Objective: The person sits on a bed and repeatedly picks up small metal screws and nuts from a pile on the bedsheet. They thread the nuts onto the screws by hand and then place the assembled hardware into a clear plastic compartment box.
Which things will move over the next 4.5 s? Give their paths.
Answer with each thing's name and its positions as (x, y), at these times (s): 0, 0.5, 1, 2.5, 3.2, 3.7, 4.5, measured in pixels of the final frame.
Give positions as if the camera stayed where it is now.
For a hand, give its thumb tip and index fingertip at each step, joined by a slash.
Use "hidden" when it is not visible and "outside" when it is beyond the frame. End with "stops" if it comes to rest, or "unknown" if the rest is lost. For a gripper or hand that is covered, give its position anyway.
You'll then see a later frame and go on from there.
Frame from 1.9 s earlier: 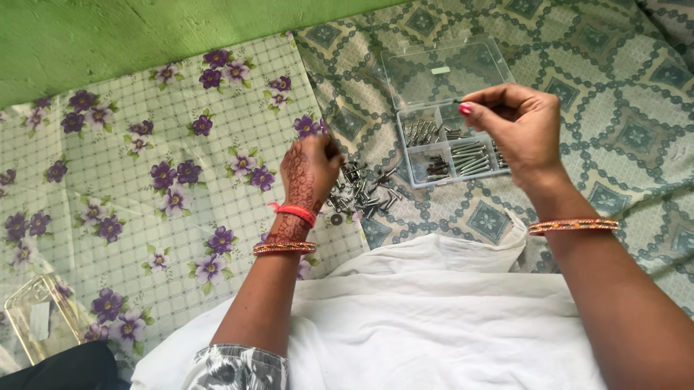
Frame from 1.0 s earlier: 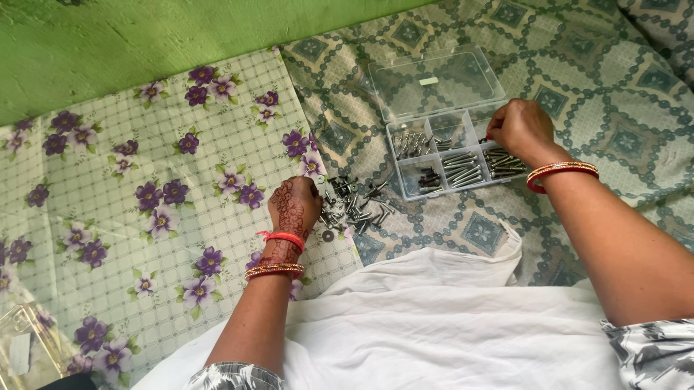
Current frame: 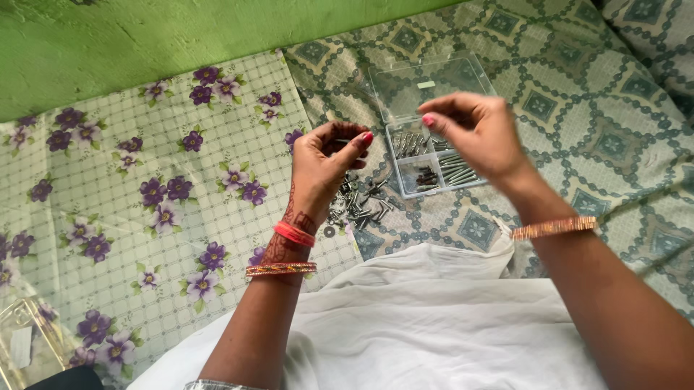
small metal screw: (345, 141) (407, 134) (403, 135) (395, 131) (396, 132) (395, 134) hidden
left hand: (365, 138)/(365, 134) (394, 138)/(401, 126) (392, 141)/(396, 129) (389, 135)/(389, 123) (391, 137)/(391, 127) (388, 137)/(387, 126) (352, 199)/(356, 190)
right hand: (431, 119)/(425, 113) (417, 137)/(411, 132) (412, 134)/(408, 130) (406, 136)/(403, 127) (407, 131)/(402, 129) (405, 134)/(399, 134) (503, 124)/(504, 120)

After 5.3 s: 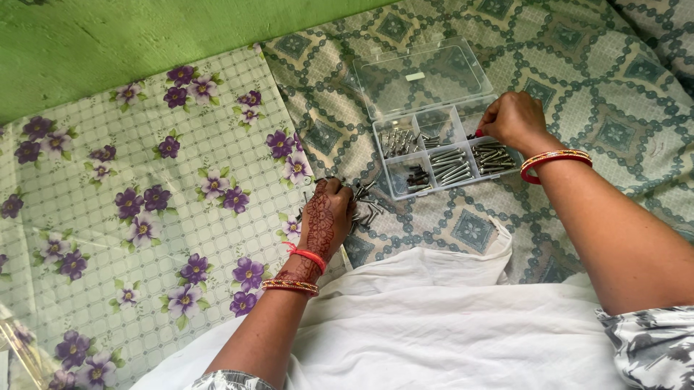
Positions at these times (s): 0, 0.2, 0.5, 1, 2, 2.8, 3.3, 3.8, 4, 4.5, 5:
small metal screw: hidden hidden hidden hidden (373, 149) (383, 140) (378, 136) (378, 135) (381, 134) (378, 139) hidden
left hand: (351, 204)/(347, 199) (350, 204)/(347, 199) (344, 202)/(344, 198) (339, 199)/(343, 193) (368, 152)/(369, 132) (379, 144)/(376, 136) (374, 141)/(372, 128) (367, 140)/(371, 126) (373, 142)/(373, 131) (371, 141)/(370, 130) (361, 134)/(363, 120)
right hand: (484, 133)/(484, 126) (484, 132)/(486, 124) (478, 105)/(479, 101) (412, 160)/(406, 153) (381, 155)/(376, 152) (393, 134)/(389, 132) (391, 140)/(385, 137) (390, 136)/(382, 134) (389, 137)/(384, 133) (388, 142)/(382, 138) (460, 96)/(460, 89)

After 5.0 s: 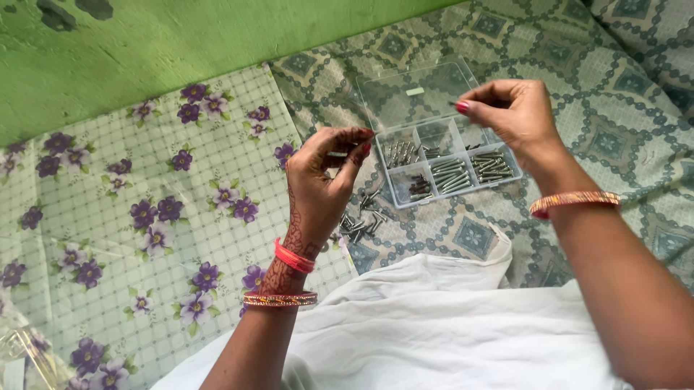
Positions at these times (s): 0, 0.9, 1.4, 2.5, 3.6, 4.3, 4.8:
left hand: (365, 146)/(366, 132) (369, 160)/(371, 151) (318, 171)/(317, 167) (301, 208)/(309, 205) (311, 184)/(307, 181) (393, 161)/(390, 132) (387, 150)/(389, 140)
right hand: (462, 107)/(462, 100) (495, 139)/(494, 135) (481, 98)/(479, 94) (409, 164)/(398, 148) (390, 189)/(382, 175) (402, 152)/(398, 154) (405, 153)/(398, 146)

